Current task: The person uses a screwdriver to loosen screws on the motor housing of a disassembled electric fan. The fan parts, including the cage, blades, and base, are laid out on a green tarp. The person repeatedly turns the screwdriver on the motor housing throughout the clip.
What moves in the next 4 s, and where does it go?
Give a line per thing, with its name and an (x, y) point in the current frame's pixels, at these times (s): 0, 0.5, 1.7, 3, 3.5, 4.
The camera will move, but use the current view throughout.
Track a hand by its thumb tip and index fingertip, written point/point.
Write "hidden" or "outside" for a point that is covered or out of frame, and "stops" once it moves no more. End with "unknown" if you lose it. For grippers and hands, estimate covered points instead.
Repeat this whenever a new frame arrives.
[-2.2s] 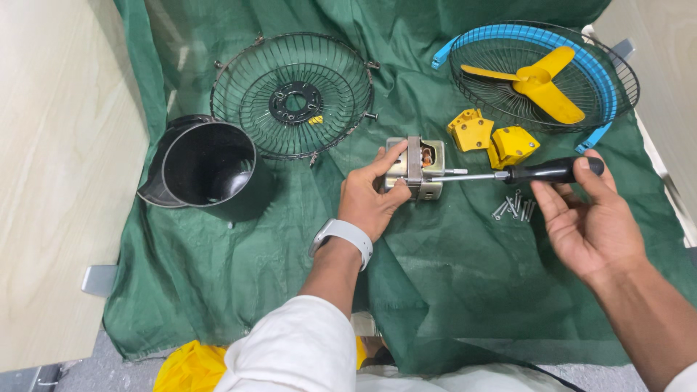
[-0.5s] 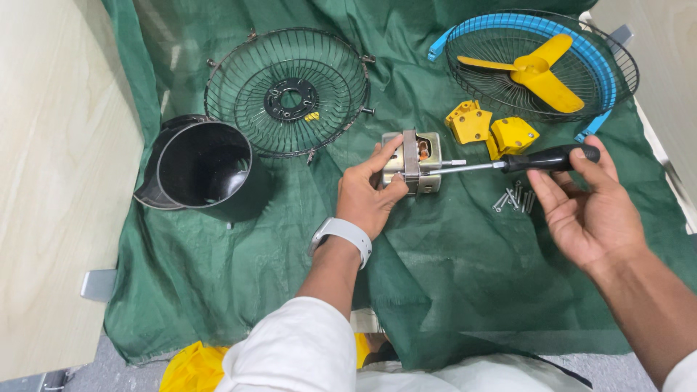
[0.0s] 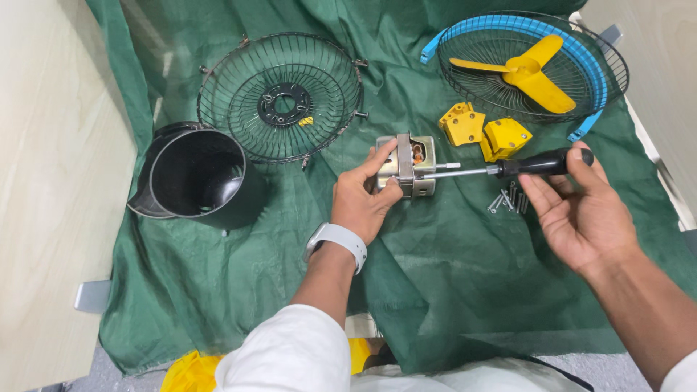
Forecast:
right hand: (577, 150)/(572, 146) (574, 154)/(579, 140) (570, 155)/(578, 141) (567, 149)/(576, 132) (572, 146)/(579, 136) (567, 159)/(579, 138)

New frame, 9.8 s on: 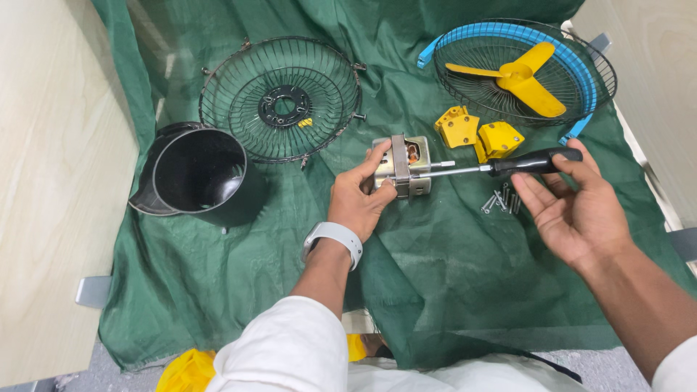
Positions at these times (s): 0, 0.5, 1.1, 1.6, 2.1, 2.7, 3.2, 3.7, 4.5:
right hand: (559, 161)/(569, 138) (559, 161)/(568, 145) (565, 159)/(570, 138) (561, 157)/(570, 145) (561, 157)/(572, 141) (561, 158)/(571, 143) (567, 170)/(575, 141) (567, 149)/(562, 146) (566, 160)/(572, 135)

